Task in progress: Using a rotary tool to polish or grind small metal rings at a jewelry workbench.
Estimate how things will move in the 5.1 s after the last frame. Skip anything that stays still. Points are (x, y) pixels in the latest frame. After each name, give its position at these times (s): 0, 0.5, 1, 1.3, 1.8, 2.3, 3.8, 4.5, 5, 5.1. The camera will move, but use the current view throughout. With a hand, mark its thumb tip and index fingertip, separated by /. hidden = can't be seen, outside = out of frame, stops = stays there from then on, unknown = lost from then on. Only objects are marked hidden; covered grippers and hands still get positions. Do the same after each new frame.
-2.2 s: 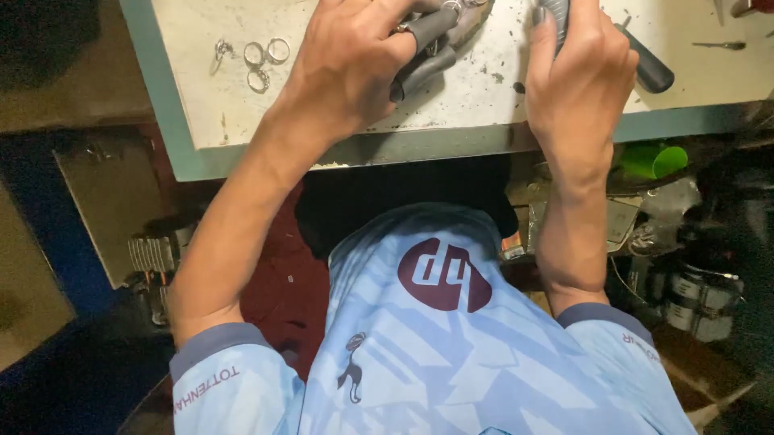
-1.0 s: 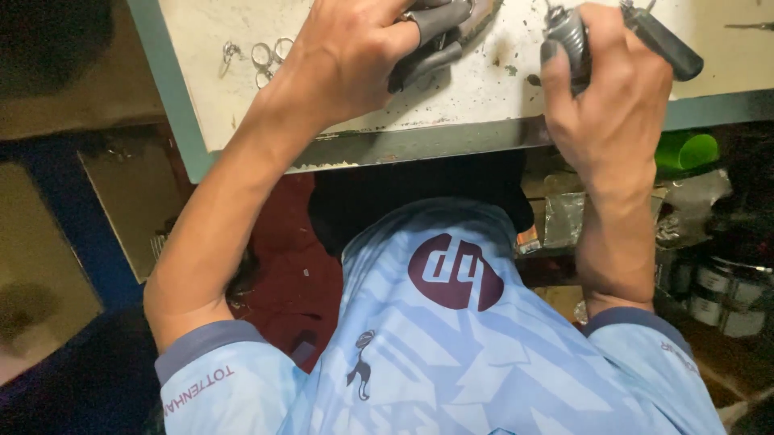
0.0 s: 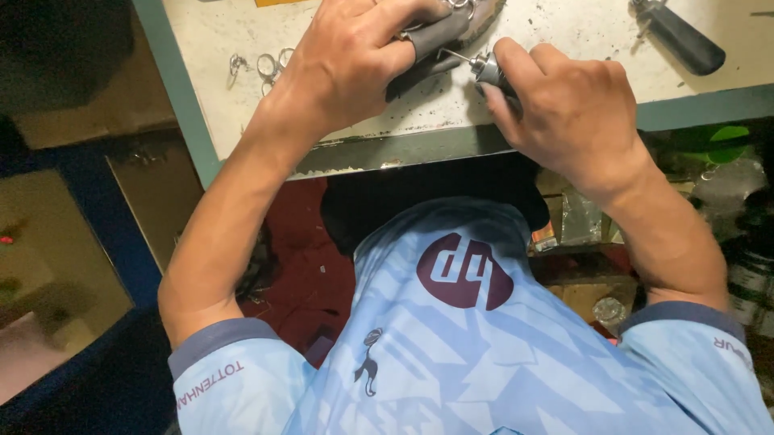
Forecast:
rotary tool handpiece with polishing wheel: (491, 71) (484, 80) (479, 75) (477, 78) (484, 80) (490, 64) (548, 66) stops
silver ring with setting: hidden hidden hidden hidden hidden hidden (389, 50) (335, 92) stops
left hand: (400, 38)/(405, 41) (410, 40)/(432, 27) (399, 32)/(389, 48) (411, 35)/(427, 21) (407, 38)/(413, 31) (403, 37)/(424, 27) (450, 68)/(410, 56) (348, 136)/(279, 59) (397, 169)/(362, 139) (385, 163)/(352, 131)
right hand: (485, 87)/(511, 57) (471, 93)/(504, 68) (470, 90)/(499, 71) (472, 94)/(496, 62) (477, 92)/(506, 69) (494, 84)/(515, 47) (538, 74)/(556, 43) (541, 75)/(557, 47) stops

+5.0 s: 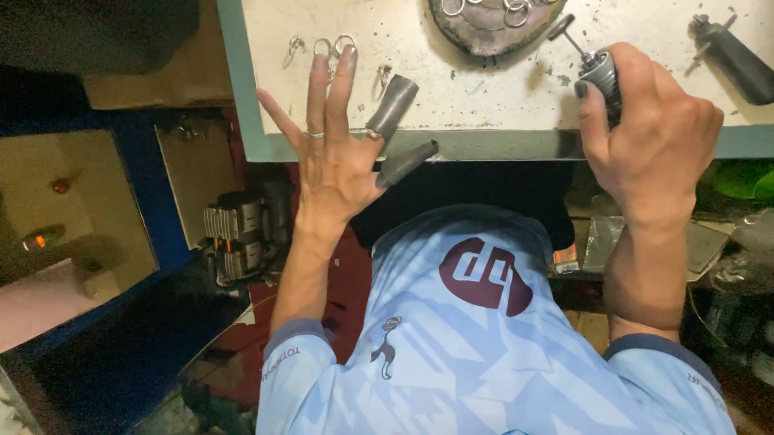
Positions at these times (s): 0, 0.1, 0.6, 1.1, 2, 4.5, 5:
rotary tool handpiece with polishing wheel: (600, 77) (599, 76) (599, 74) (598, 73) (617, 46) outside (524, 4)
silver ring with setting: (383, 77) (383, 74) (321, 71) stops
left hand: (430, 155)/(399, 125) (419, 148)/(391, 116) (354, 183)/(341, 150) (341, 128)/(333, 141) (423, 154)/(430, 170) (433, 108)/(430, 129) (433, 95)/(430, 123)
right hand: (588, 79)/(612, 57) (586, 78)/(610, 58) (586, 79)/(607, 55) (582, 81)/(608, 53) (599, 56)/(623, 26) outside outside

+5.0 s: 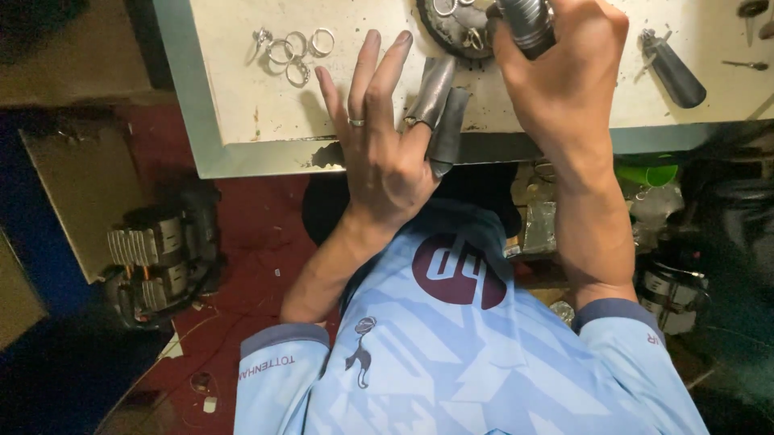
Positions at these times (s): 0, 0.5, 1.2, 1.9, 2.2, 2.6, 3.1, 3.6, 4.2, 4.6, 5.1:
rotary tool handpiece with polishing wheel: (526, 21) (520, 33) (512, 45) (604, 31) (600, 42) (595, 50) (602, 60) (516, 83) (512, 78) (508, 77) (517, 83)
silver ring with setting: (474, 39) (471, 44) hidden hidden hidden hidden hidden hidden hidden hidden (443, 55)
left hand: (428, 107)/(422, 135) (409, 77)/(431, 89) (430, 52)/(434, 56) (513, 64)/(481, 22) (470, 51)/(453, 42) (439, 52)/(426, 61) (381, 59)/(401, 81) (427, 29)/(401, 58) (413, 20)/(405, 60) (457, 26)/(473, 39) (489, 34)/(469, 32)
right hand: (495, 8)/outside (487, 35)/(499, 16) (480, 49)/(519, 19) (597, 26)/(608, 29) (593, 25)/(604, 37) (590, 23)/(597, 64) (589, 52)/(591, 51) (507, 95)/(531, 63) (507, 95)/(527, 56) (502, 94)/(526, 52) (504, 99)/(530, 61)

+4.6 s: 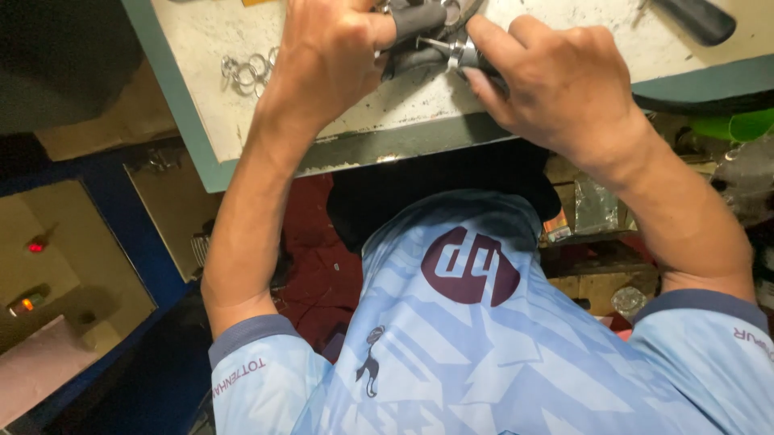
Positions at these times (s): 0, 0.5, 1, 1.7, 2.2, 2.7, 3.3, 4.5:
left hand: (398, 19)/(410, 29) (420, 22)/(400, 24) (409, 25)/(417, 25) (397, 21)/(429, 20) (363, 23)/(379, 52) (382, 11)/(391, 40) (341, 40)/(354, 66) (342, 32)/(359, 57)

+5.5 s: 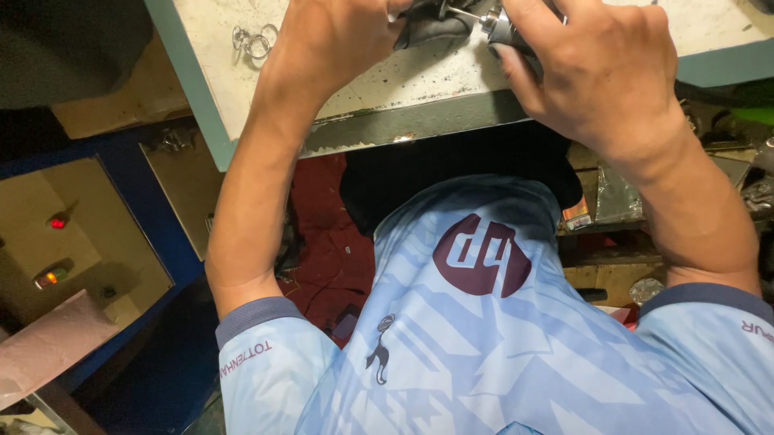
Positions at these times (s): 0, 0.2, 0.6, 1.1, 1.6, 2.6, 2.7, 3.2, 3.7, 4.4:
rotary tool handpiece with polishing wheel: (507, 29) (508, 27) (562, 32) (558, 36) (567, 40) (567, 37) (566, 38) (559, 61) (532, 72) (579, 76)
silver ring with setting: hidden hidden hidden (370, 52) (290, 26) stops
right hand: (501, 44)/(518, 3) (505, 43)/(520, 3) (549, 46)/outside (543, 44)/outside (543, 45)/outside (546, 45)/outside (547, 45)/outside (517, 65)/(538, 14) (476, 99)/(496, 58) (515, 109)/(534, 73)

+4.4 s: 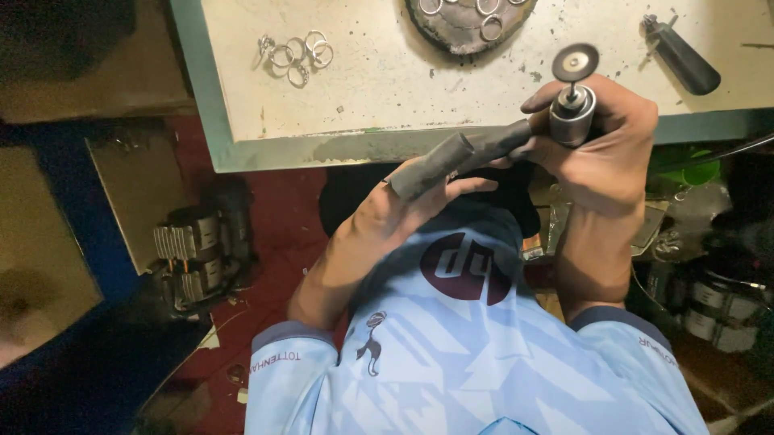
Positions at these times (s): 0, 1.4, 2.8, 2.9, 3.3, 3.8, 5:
rotary tool handpiece with polishing wheel: (572, 115) (559, 147) (549, 152) (547, 149) (554, 141) (540, 137) (520, 32)
left hand: (380, 192)/(471, 142) (477, 210)/(497, 161) (456, 204)/(486, 165) (441, 196)/(482, 160) (439, 181)/(455, 172) (422, 144)/(475, 154) (438, 102)/(406, 52)
right hand: (516, 137)/(536, 108) (509, 157)/(519, 126) (494, 175)/(496, 133) (494, 173)/(496, 133) (498, 172)/(496, 121) (490, 173)/(489, 154) (502, 28)/outside

